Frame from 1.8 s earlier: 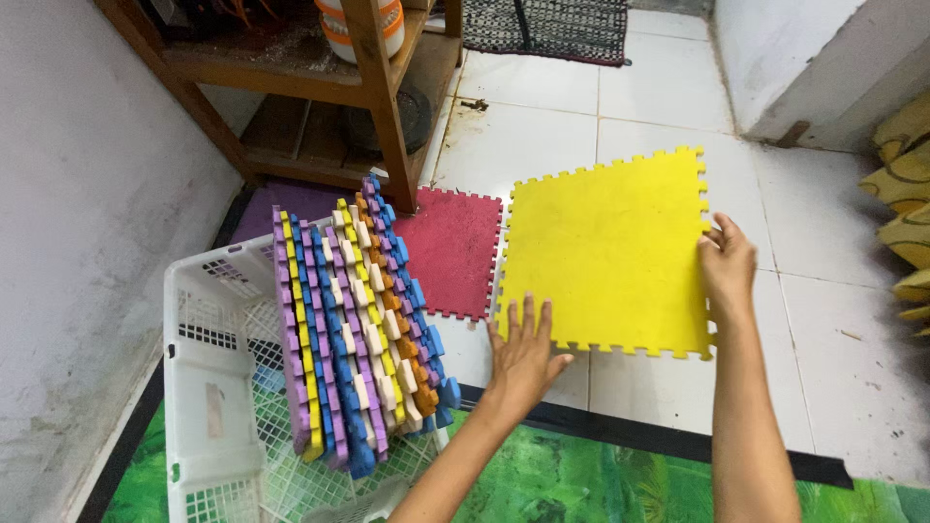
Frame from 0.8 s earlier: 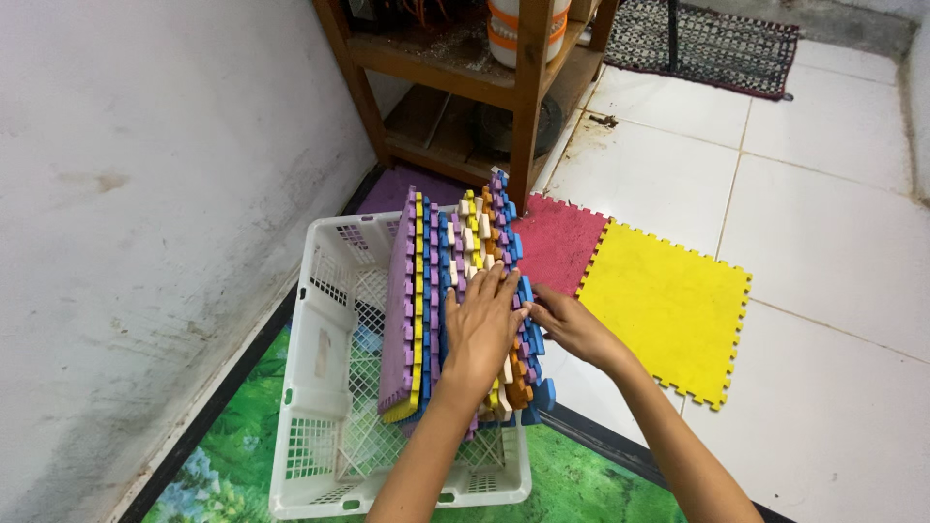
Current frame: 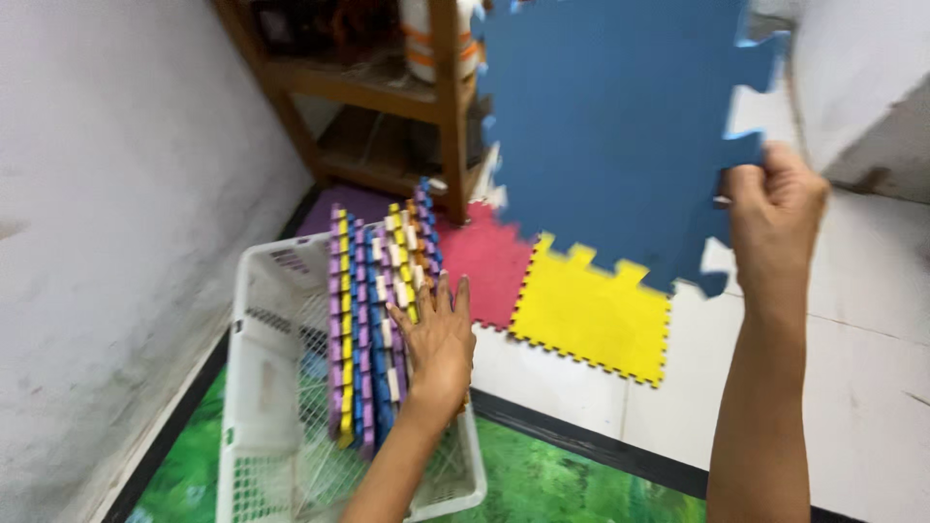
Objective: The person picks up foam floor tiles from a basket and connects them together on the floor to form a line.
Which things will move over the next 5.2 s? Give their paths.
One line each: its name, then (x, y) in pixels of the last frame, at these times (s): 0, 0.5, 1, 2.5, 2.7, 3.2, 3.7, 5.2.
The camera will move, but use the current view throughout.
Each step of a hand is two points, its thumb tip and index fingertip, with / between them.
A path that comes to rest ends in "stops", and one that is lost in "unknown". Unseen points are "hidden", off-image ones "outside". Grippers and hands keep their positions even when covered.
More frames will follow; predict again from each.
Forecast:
light blue foam tile with large teeth: (618, 131) (764, 226) (745, 326) (709, 307) (715, 304) (736, 324) (792, 283) (784, 462)
left hand: (461, 334)/(458, 277) (603, 348)/(582, 302) (544, 344)/(517, 317) (594, 345)/(583, 309) (594, 345)/(583, 309) (591, 349)/(581, 316) (610, 307)/(590, 277) (533, 339)/(508, 317)
right hand: (745, 168)/(724, 180) (820, 234)/(822, 226) (639, 311)/(646, 302) (708, 365)/(751, 394) (687, 364)/(726, 353) (668, 360)/(714, 349) (884, 347)/(895, 361) (634, 341)/(660, 334)

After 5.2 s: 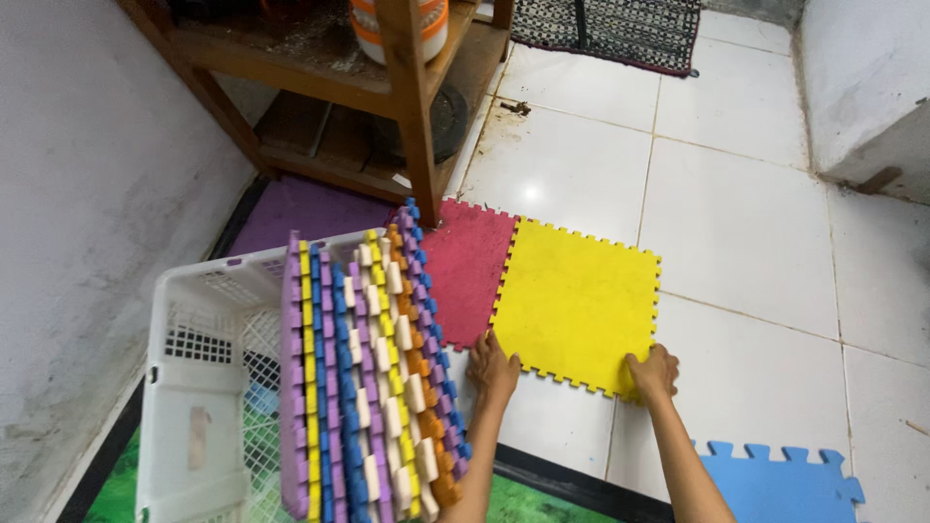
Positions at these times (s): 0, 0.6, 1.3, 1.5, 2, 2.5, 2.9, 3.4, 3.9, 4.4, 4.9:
yellow foam tile: (575, 307) (693, 238) (623, 316) (622, 319) (608, 312) stops
left hand: (515, 354)/(488, 329) (538, 306)/(534, 285) (518, 342)/(506, 334) (526, 333)/(515, 323) (517, 328)/(502, 304) (520, 332)/(506, 305) (521, 332)/(506, 304) (523, 332)/(508, 303) (537, 340)/(508, 308) (539, 346)/(511, 310) (545, 340)/(515, 307)
right hand: (624, 354)/(652, 345) (710, 300)/(719, 284) (704, 318)/(694, 308) (693, 328)/(686, 321) (671, 336)/(668, 333) (669, 334)/(667, 332) (664, 337)/(664, 334) (666, 334)/(666, 331) (648, 336)/(687, 322) (513, 307)/(524, 276) (512, 272)/(528, 246)

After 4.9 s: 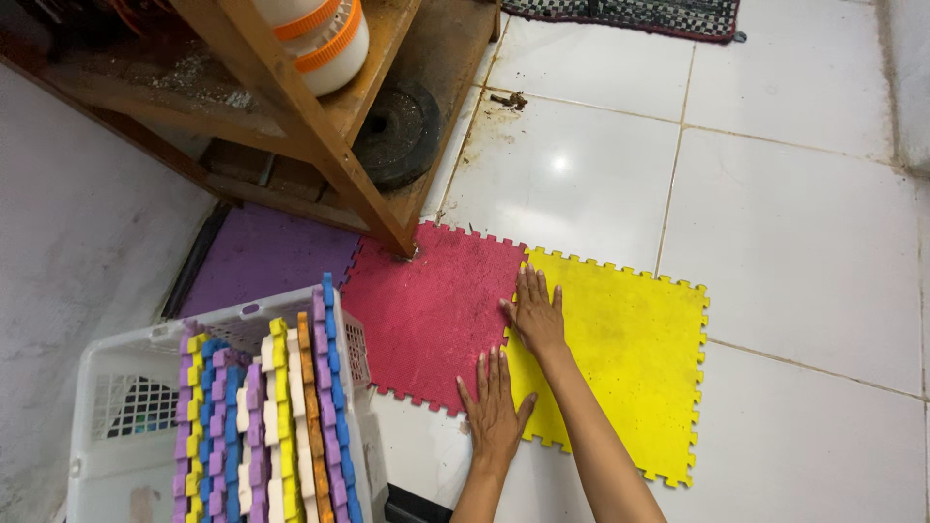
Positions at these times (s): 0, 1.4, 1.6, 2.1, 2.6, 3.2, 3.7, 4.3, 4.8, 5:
dark blue foam tile: (341, 400) (341, 400) (341, 400) (341, 400) (341, 400) (341, 400) (341, 400) (341, 400) (389, 413) (388, 417)
left hand: (533, 393)/(499, 354) (520, 431)/(496, 390) (509, 423)/(482, 390) (484, 392)/(487, 395) (467, 393)/(457, 397) (482, 388)/(469, 395) (494, 395)/(485, 404) (465, 453)/(449, 413) (365, 464)/(330, 404) (349, 460)/(321, 401)
right hand: (502, 302)/(523, 270) (530, 406)/(530, 371) (577, 395)/(579, 363) (537, 358)/(547, 328) (514, 355)/(524, 323) (522, 428)/(530, 375) (524, 409)/(518, 380) (424, 416)/(405, 369) (378, 384)/(377, 350) (384, 382)/(380, 353)

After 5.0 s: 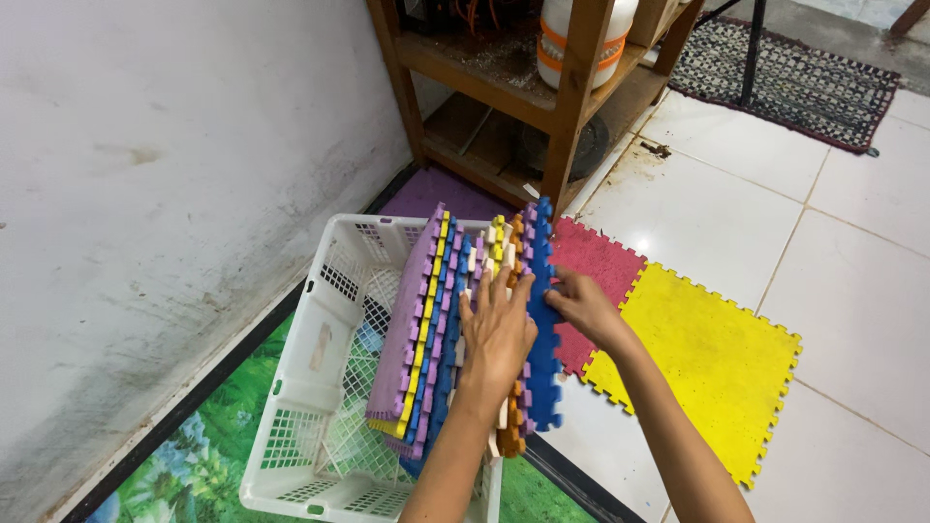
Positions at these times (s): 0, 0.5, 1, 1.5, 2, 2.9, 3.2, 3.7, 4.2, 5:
purple foam tile with torn spot: (527, 312) (527, 312) (526, 317) (549, 296) (734, 271) (706, 334) (715, 346) (736, 402) (701, 392) (794, 473)
dark blue foam tile: (543, 317) (531, 306) (540, 312) (537, 297) stops
left hand: (528, 322)/(527, 274) (483, 294)/(483, 269) (510, 321)/(488, 271) (493, 311)/(490, 264) (665, 331)/(653, 279) (638, 321)/(621, 308) (640, 332)/(626, 321) (648, 368)/(644, 360) (635, 380)/(634, 368) (691, 423)/(693, 410)
right hand: (545, 293)/(540, 278) (552, 274)/(562, 248) (511, 299)/(524, 296) (589, 264)/(588, 242) (909, 294)/(865, 284) (748, 484)/(749, 483) outside (831, 470)/(822, 485) (786, 504)/(786, 499) outside

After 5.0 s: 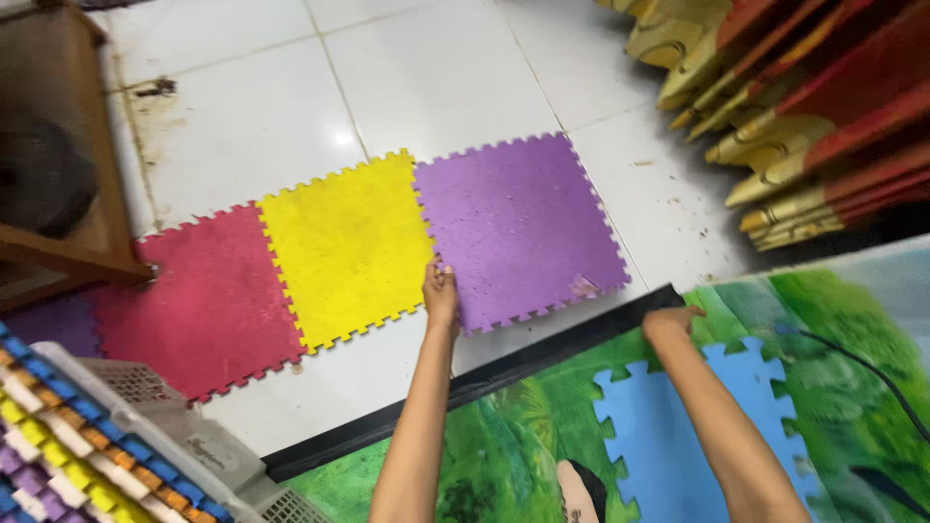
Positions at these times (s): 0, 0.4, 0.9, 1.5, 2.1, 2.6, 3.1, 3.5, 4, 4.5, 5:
purple foam tile with torn spot: (517, 230) (531, 219) (518, 204) (547, 172) (536, 185) stops
left hand: (449, 268)/(443, 256) (457, 265)/(453, 253) (466, 246)/(456, 233) (470, 258)/(462, 245) (474, 258)/(465, 248) (486, 258)/(469, 245) (485, 259)/(468, 249) (486, 259)/(469, 252) (483, 263)/(465, 251) (480, 271)/(461, 257) (483, 260)/(453, 232)
right hand: (648, 322)/(657, 322) (655, 212)/(636, 218) (576, 206)/(568, 200) (594, 199)/(584, 193) (580, 216)/(569, 212) (577, 225)/(581, 218) (582, 236)/(591, 240) (566, 212)/(595, 193) (448, 213)/(449, 190) (442, 209)/(446, 193) (437, 210)/(443, 179)

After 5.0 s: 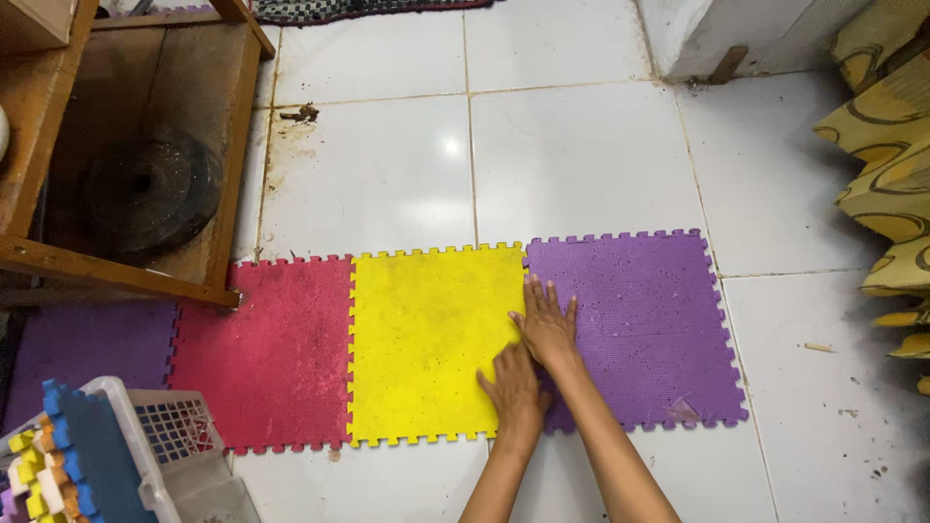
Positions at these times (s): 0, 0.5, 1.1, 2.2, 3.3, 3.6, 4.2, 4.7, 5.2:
left hand: (547, 389)/(524, 344) (555, 382)/(540, 344) (558, 406)/(542, 365) (559, 398)/(544, 358) (551, 407)/(546, 370) (545, 424)/(544, 392) (536, 411)/(534, 374) (553, 412)/(530, 368) (574, 411)/(553, 364)
right hand: (514, 312)/(531, 279) (507, 309)/(527, 280) (521, 335)/(536, 300) (511, 300)/(527, 274) (515, 332)/(530, 302) (520, 356)/(533, 326) (541, 417)/(550, 379) (609, 391)/(633, 356) (676, 370)/(723, 357)

